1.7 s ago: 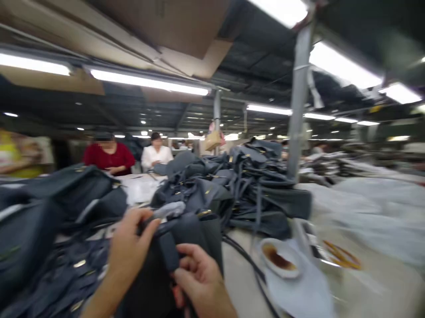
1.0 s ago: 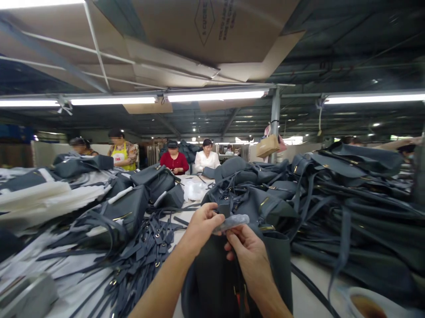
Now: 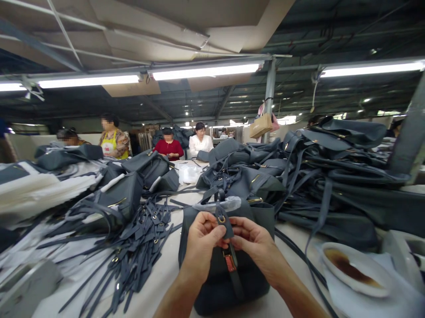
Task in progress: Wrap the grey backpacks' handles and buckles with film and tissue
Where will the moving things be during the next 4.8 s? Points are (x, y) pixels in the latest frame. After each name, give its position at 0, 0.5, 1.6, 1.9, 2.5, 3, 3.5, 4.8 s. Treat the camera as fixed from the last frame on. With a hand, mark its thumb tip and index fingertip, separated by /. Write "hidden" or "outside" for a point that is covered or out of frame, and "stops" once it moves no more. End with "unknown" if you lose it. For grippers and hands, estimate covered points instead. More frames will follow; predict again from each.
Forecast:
grey hang tag with gold buckle: (224, 225) (225, 230) (227, 226) (227, 230) hidden hidden (212, 250) (204, 242)
white tissue sheet: (352, 292) (352, 292) (352, 292) (352, 292) (352, 292) (352, 292) (352, 292) (367, 294)
left hand: (226, 227)/(220, 224) (229, 238)/(230, 240) (236, 247)/(235, 236) (225, 235)/(220, 227) unknown
right hand: (228, 235)/(226, 222) (225, 229)/(223, 218) (230, 229)/(230, 234) (232, 239)/(231, 240) unknown

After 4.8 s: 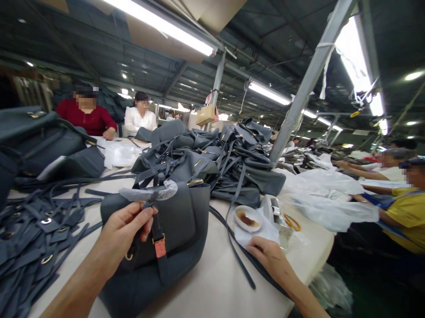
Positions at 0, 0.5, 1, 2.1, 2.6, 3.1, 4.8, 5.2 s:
grey hang tag with gold buckle: (132, 249) (135, 250) (164, 270) (139, 258) (159, 268) (157, 268) (173, 254) (167, 260)
white tissue sheet: (256, 238) (254, 244) (197, 226) (183, 235) (165, 253) (160, 260) (177, 250) (180, 250)
left hand: (157, 208)/(157, 216) (161, 209)/(158, 219) (165, 222)/(166, 240) (158, 226)/(152, 241) (162, 230)/(160, 230) (158, 228)/(153, 234) (171, 233)/(172, 234) (168, 235)/(155, 239)
right hand: (248, 245)/(252, 256) (251, 230)/(253, 240) (197, 255)/(185, 259) (191, 224)/(188, 221) (170, 249)/(163, 247) (163, 263)/(166, 241) unknown

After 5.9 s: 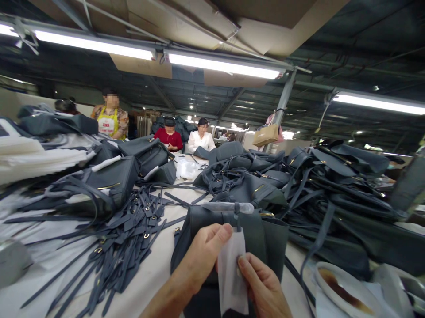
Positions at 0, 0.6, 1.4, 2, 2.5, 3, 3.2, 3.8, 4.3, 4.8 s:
white tissue sheet: (232, 269) (230, 271) (247, 279) (264, 274) (254, 279) (243, 276) (241, 277) (241, 277) (246, 282) (245, 274)
left hand: (235, 231)/(232, 246) (227, 254)/(232, 252) (247, 257)/(244, 262) (256, 253)/(251, 258) (251, 252)/(251, 260) (244, 247)/(243, 254) (244, 247)/(237, 249) (245, 245)/(239, 253) (239, 243)/(240, 244) (249, 243)/(240, 250)
right hand: (238, 259)/(239, 279) (229, 271)/(225, 269) unknown

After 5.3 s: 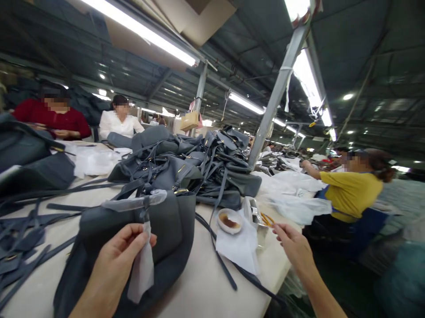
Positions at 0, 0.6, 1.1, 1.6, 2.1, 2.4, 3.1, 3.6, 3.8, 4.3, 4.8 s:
white tissue sheet: (141, 267) (145, 268) (147, 265) (144, 260) (147, 240) (147, 240) (145, 279) (142, 275) (142, 275) (146, 276) (147, 279)
piece of clear tape: hidden hidden (268, 241) (228, 239) (147, 236) (147, 236) (152, 236) (150, 235) (147, 235) hidden hidden
left hand: (156, 233)/(149, 234) (156, 235)/(148, 235) (156, 234)/(149, 233) (151, 234)/(151, 237) (150, 238)/(148, 245) (147, 244)/(148, 241) (151, 238)/(150, 243) (149, 238)/(148, 243) (147, 239)/(137, 242) (140, 243)/(145, 244) (150, 237)/(145, 244)
right hand: (272, 225)/(270, 228) (261, 218)/(262, 218) (267, 233)/(268, 237) unknown

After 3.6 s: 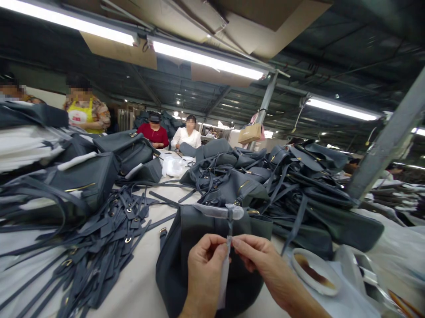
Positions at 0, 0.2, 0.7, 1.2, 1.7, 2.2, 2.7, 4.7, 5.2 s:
grey backpack: (212, 261) (212, 261) (212, 261) (212, 261) (212, 261) (212, 261) (212, 261) (186, 139) (184, 150)
white tissue sheet: (224, 276) (224, 275) (228, 278) (229, 282) (229, 284) (232, 284) (224, 285) hidden hidden
left hand: (230, 244)/(227, 248) (228, 243)/(218, 242) (222, 244)/(225, 247) (231, 243)/(224, 247) (229, 243)/(224, 248) (231, 241)/(224, 250) (227, 249)/(226, 259) unknown
right hand: (232, 239)/(232, 253) (226, 241)/(227, 249) (229, 238)/(232, 249) (227, 238)/(234, 250) (225, 239)/(232, 251) (225, 239)/(232, 250) (226, 239)/(230, 254) (210, 125)/(210, 126) (234, 189)/(231, 190)

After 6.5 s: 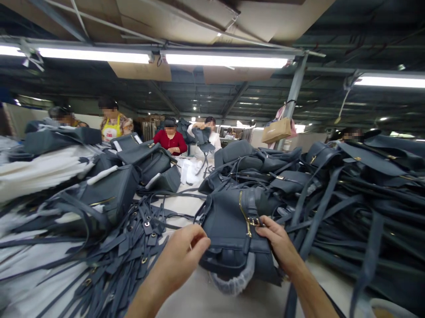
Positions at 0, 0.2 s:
grey backpack: (238, 234) (247, 234)
left hand: (207, 241)/(206, 253) (242, 308)/(234, 284)

